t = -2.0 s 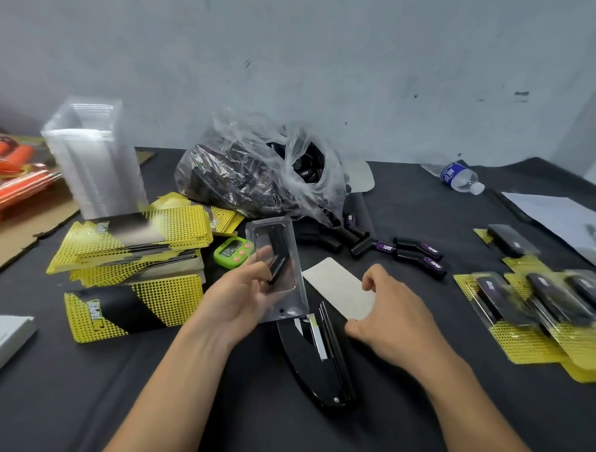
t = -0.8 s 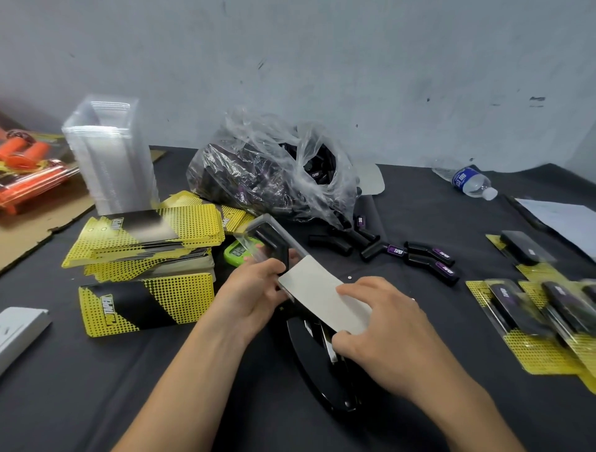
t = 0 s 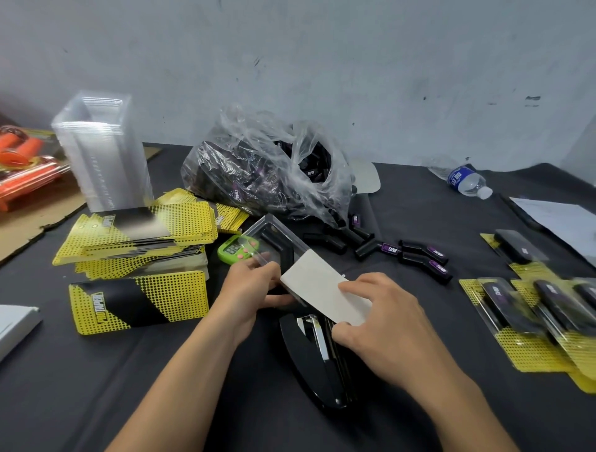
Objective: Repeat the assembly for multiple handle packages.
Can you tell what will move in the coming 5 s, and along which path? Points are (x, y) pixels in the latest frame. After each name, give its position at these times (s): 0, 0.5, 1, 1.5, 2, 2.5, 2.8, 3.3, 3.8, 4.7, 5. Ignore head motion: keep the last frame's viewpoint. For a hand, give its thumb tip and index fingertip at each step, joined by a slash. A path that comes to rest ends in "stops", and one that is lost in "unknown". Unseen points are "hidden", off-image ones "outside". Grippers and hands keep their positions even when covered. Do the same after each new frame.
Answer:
clear plastic blister shell: (277, 250) (279, 253) (287, 245) (327, 247) (329, 248) (333, 242) (332, 242) (346, 240) (338, 233) (325, 272) (332, 284)
black bent handle with purple label: (279, 244) (279, 246) (286, 240) (325, 245) (326, 246) (330, 240) (329, 240) (343, 235) (333, 228) hidden hidden
yellow backing card with white back: (327, 290) (330, 289) (339, 303) (361, 323) (358, 324) (359, 322) (357, 321) (362, 308) (353, 296) (331, 282) (332, 286)
left hand: (277, 277)/(279, 260) (281, 278)/(283, 272) (291, 274)/(285, 267) (319, 277)/(313, 244) (310, 275)/(306, 255) (322, 278)/(313, 244) (322, 275)/(308, 231) (335, 284)/(326, 241) (329, 281)/(325, 277) (319, 259)/(308, 216) (310, 253)/(312, 237)
right hand: (338, 325)/(338, 288) (338, 324)/(337, 279) (341, 289)/(340, 281) (338, 290)/(336, 286) (341, 287)/(335, 291) (343, 286)/(337, 290) (341, 284)/(344, 296) (348, 271)/(355, 298) (353, 289)/(345, 294) (348, 306)/(342, 313) (351, 305)/(352, 319)

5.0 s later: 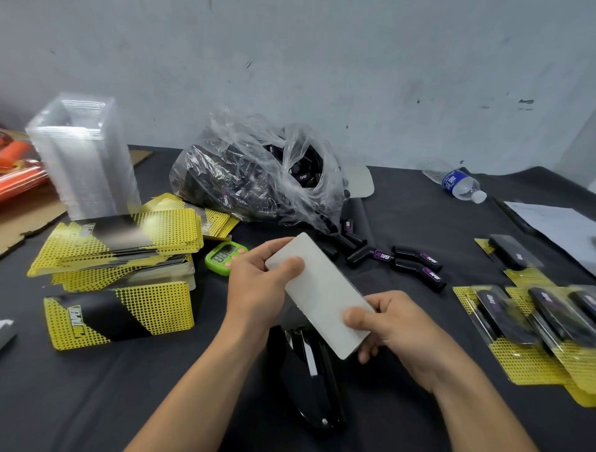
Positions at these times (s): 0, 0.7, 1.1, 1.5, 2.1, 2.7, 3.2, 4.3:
clear plastic blister shell: (321, 294) (325, 272) (306, 253) (313, 246) (321, 253) (327, 256) (326, 255) (328, 247)
black bent handle with purple label: hidden hidden (307, 241) (311, 241) (317, 245) (323, 246) (326, 244) (328, 234)
yellow backing card with white back: (321, 295) (325, 272) (303, 258) (313, 248) (321, 255) (327, 258) (326, 257) (328, 249)
left hand: (299, 261)/(301, 244) (278, 250)/(268, 239) (305, 265)/(315, 263) (309, 270)/(322, 239) (308, 290)/(316, 265) (316, 289)/(325, 280) (303, 278)/(317, 274) (302, 284)/(306, 268)
right hand: (341, 315)/(343, 330) (364, 281)/(363, 284) (294, 310)/(296, 302) (328, 297)/(324, 291) (330, 304)/(340, 276) (332, 292)/(327, 301) (330, 294)/(325, 291) (332, 286)/(327, 293)

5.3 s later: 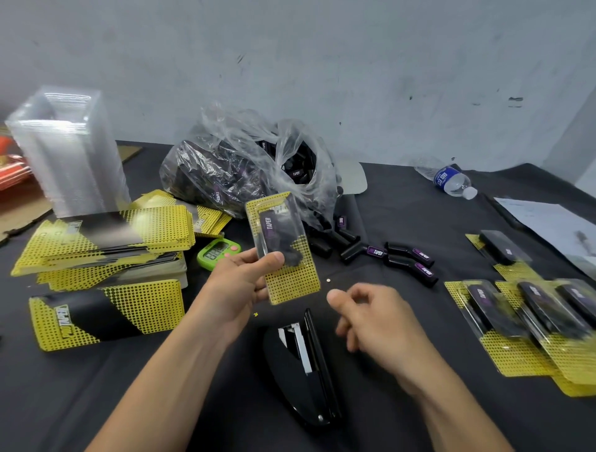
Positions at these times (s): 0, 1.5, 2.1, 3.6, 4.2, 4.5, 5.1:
clear plastic blister shell: (283, 247) (290, 226) (290, 231) (287, 237) (264, 236) (290, 245) (320, 251)
black bent handle with purple label: (277, 238) (282, 225) (283, 228) (281, 231) (256, 224) (285, 233) (321, 245)
yellow backing card with white back: (283, 249) (290, 229) (290, 234) (287, 240) (264, 238) (290, 248) (320, 253)
black stapler: (302, 371) (306, 325) (302, 324) (303, 331) (305, 357) (279, 399) (279, 399)
left hand: (284, 258)/(287, 252) (286, 248)/(297, 238) (287, 249)/(298, 240) (285, 250)/(295, 241) (261, 241)/(271, 239) (291, 251)/(295, 253) (301, 293)/(310, 278)
right hand: (328, 291)/(339, 321) (310, 371)/(290, 313) (284, 327)/(285, 298) (285, 323)/(283, 298) (296, 377)/(283, 348) (317, 280)/(312, 289) (328, 284)/(325, 285)

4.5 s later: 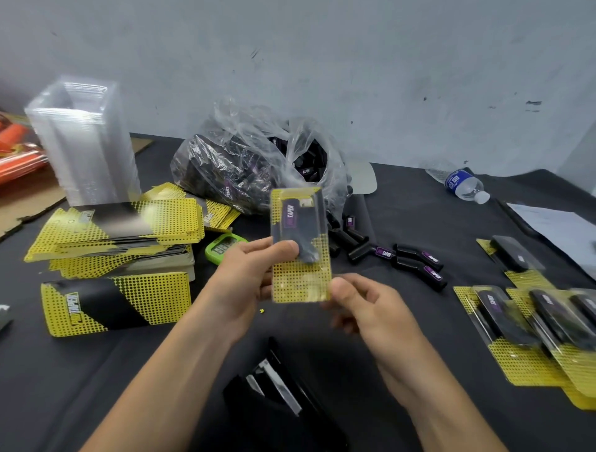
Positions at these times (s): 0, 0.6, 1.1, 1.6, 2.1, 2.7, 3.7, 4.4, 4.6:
clear plastic blister shell: (301, 242) (328, 249) hidden hidden hidden (476, 297) (519, 293) (520, 315) (520, 315)
black bent handle with purple label: (296, 229) (330, 244) hidden hidden hidden (478, 298) (518, 291) (518, 307) (518, 307)
yellow backing card with white back: (301, 245) (328, 251) (343, 260) (332, 261) (351, 266) (479, 299) (515, 294) (525, 325) (525, 325)
left hand: (300, 248)/(304, 250) (308, 291)/(318, 276) (315, 278)/(311, 244) (305, 277)/(314, 265) (321, 296)/(332, 273) (432, 259)/(450, 269) (484, 291)/(479, 279) (389, 305)/(413, 296) (313, 249)/(313, 255)
right hand: (326, 279)/(320, 288) (336, 284)/(333, 285) (348, 284)/(334, 272) (346, 281)/(332, 274) (366, 271)/(331, 266) (444, 344)/(514, 299) (507, 300)/(553, 283) (406, 323)/(394, 289) (323, 289)/(307, 261)

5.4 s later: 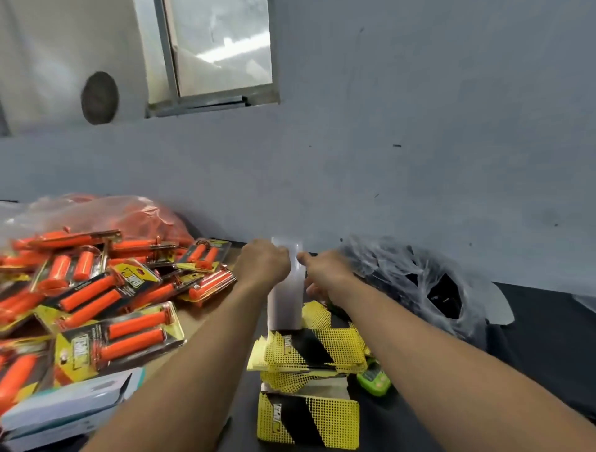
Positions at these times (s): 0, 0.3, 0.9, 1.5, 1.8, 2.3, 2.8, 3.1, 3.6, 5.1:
clear plastic blister shell: hidden hidden (350, 275) (463, 425) (462, 438) (443, 423) (446, 424) (435, 409) (431, 413) (463, 430)
black bent handle with purple label: (558, 418) (558, 418) (558, 418) (558, 418) (558, 418) (526, 421) (528, 403) (536, 436) outside (506, 436)
left hand: (279, 248)/(270, 253) (269, 262)/(263, 259) (337, 262)/(340, 253) (460, 435)/(461, 406) (440, 394)/(465, 404) (421, 384)/(447, 396) (426, 384)/(451, 397) (417, 375)/(442, 391) (414, 377)/(438, 395) (444, 394)/(464, 399)
right hand: (298, 255)/(305, 274) (299, 263)/(306, 270) (371, 267)/(355, 267) (477, 394)/(470, 385) (474, 384)/(467, 372) (528, 428)/(510, 408) (537, 394)/(534, 406) (548, 449)/(530, 451) outside (518, 433)/(485, 438)

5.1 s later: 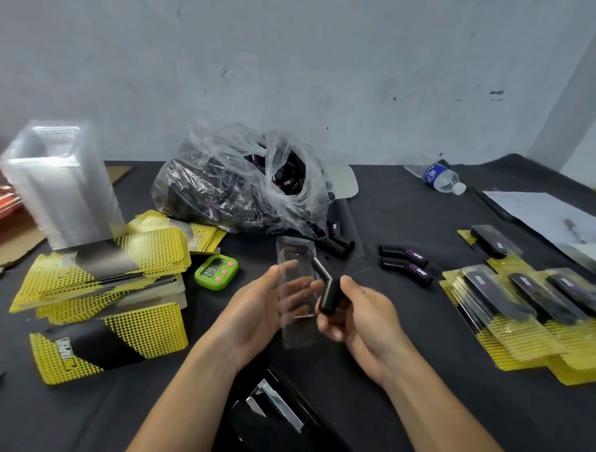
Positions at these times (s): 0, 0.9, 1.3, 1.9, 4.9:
clear plastic blister shell: (298, 292) (317, 293) (305, 293) (304, 295) (263, 274)
black bent handle with purple label: (328, 284) (323, 275) (310, 287) (304, 283) (255, 266)
left hand: (280, 265)/(300, 265) (313, 307)/(320, 273) (310, 311)/(324, 278) (297, 308)/(315, 276) (264, 264)/(285, 258)
right hand: (340, 279)/(316, 292) (314, 279)/(328, 292) (326, 293)/(315, 280) (311, 304)/(299, 281) (317, 267)/(299, 264)

